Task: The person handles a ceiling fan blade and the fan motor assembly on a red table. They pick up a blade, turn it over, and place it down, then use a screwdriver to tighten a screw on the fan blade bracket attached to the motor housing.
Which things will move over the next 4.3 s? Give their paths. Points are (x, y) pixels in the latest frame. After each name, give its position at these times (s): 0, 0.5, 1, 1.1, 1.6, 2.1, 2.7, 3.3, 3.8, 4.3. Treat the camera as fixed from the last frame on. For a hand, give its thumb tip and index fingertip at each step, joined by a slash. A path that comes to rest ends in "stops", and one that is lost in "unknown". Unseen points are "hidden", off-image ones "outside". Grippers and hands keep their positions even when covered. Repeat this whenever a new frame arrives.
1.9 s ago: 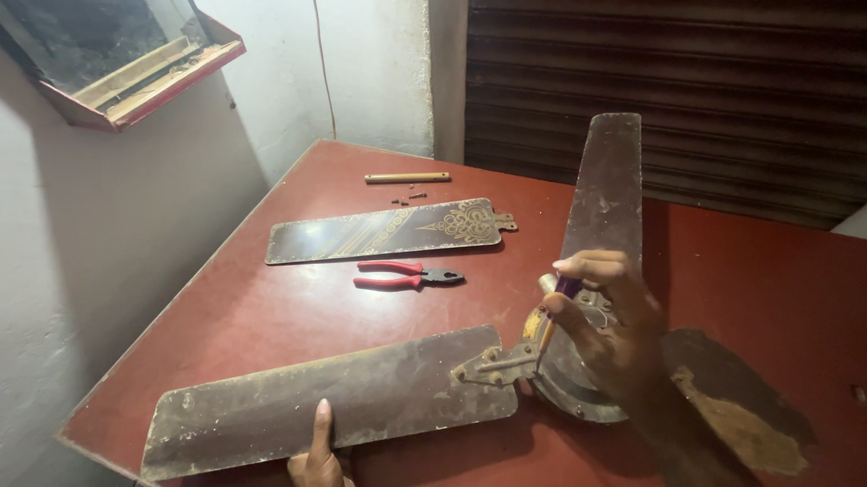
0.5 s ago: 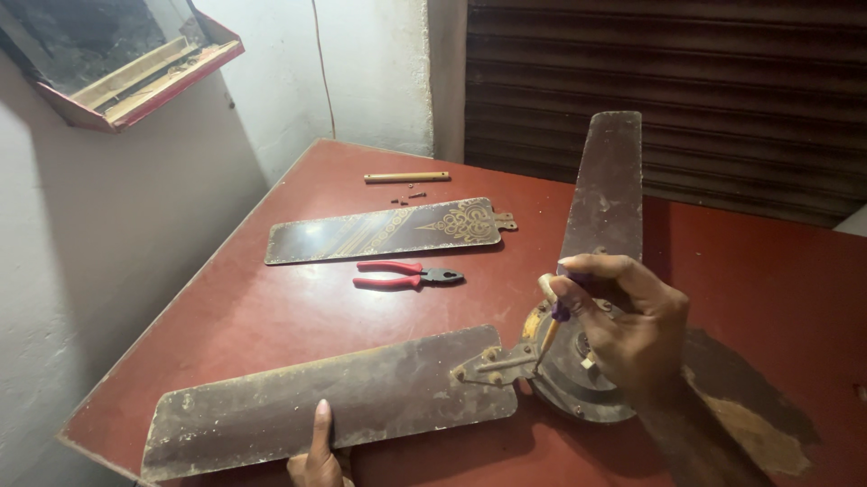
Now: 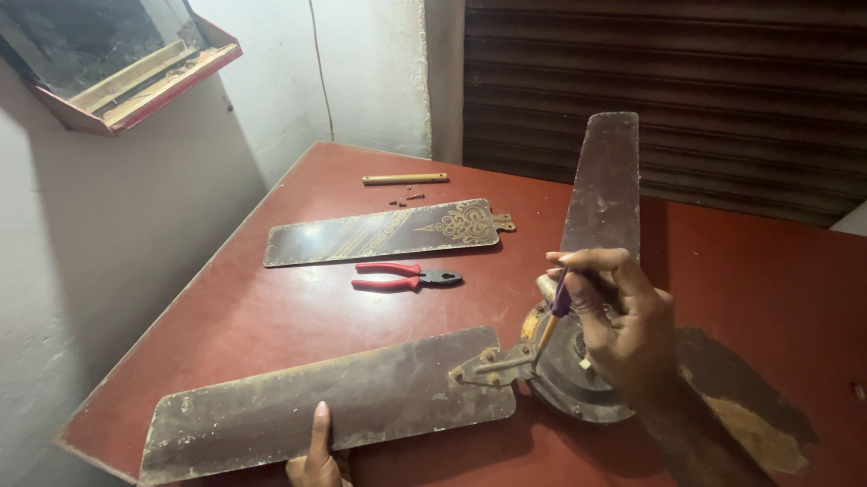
right hand: (570, 276)/(569, 264) (550, 297)/(566, 275) (560, 283)/(561, 266) (563, 281)/(558, 261) (550, 291)/(561, 273) (563, 283)/(560, 265) (560, 286)/(580, 280) (563, 284)/(571, 262) (550, 292)/(568, 277) (563, 282)/(574, 273)

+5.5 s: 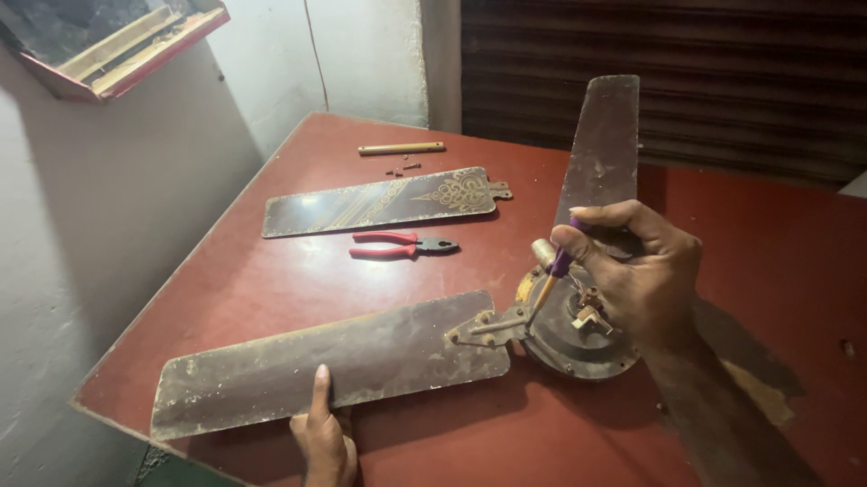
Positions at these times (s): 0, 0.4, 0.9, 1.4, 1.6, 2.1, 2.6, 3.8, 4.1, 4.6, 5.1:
purple-handled screwdriver: (557, 272) (553, 269) (554, 270) (551, 269) (554, 268) (561, 262) (550, 272) (560, 263) (599, 299) (624, 427) (618, 432)
right hand: (559, 234)/(572, 219) (569, 229)/(568, 211) (554, 236)/(565, 222) (563, 233)/(559, 215) (562, 235)/(567, 209) (540, 254)/(576, 219) (549, 254)/(562, 218) (560, 240)/(571, 210) (588, 281)/(586, 243) (528, 422)/(516, 399) (527, 434)/(509, 410)

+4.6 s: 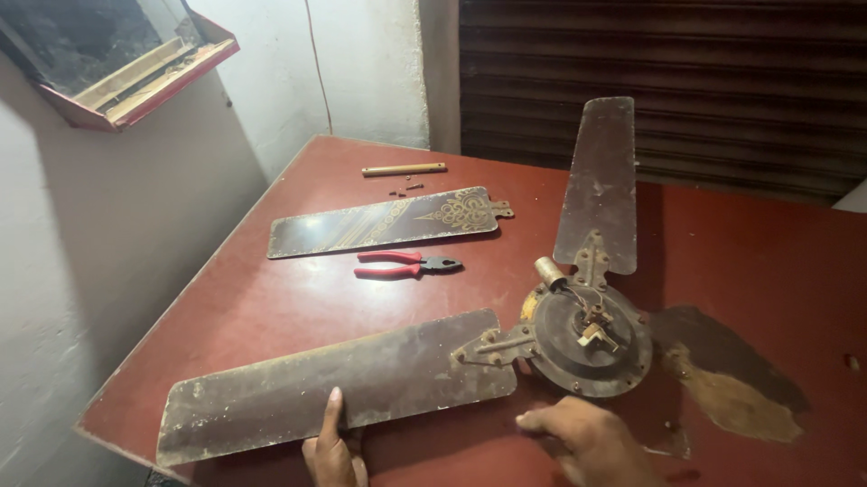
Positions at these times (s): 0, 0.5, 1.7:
purple-handled screwdriver: (634, 448) (628, 453) (567, 454)
right hand: (536, 443)/(524, 420) (535, 456)/(517, 431) (530, 365)/(536, 348)

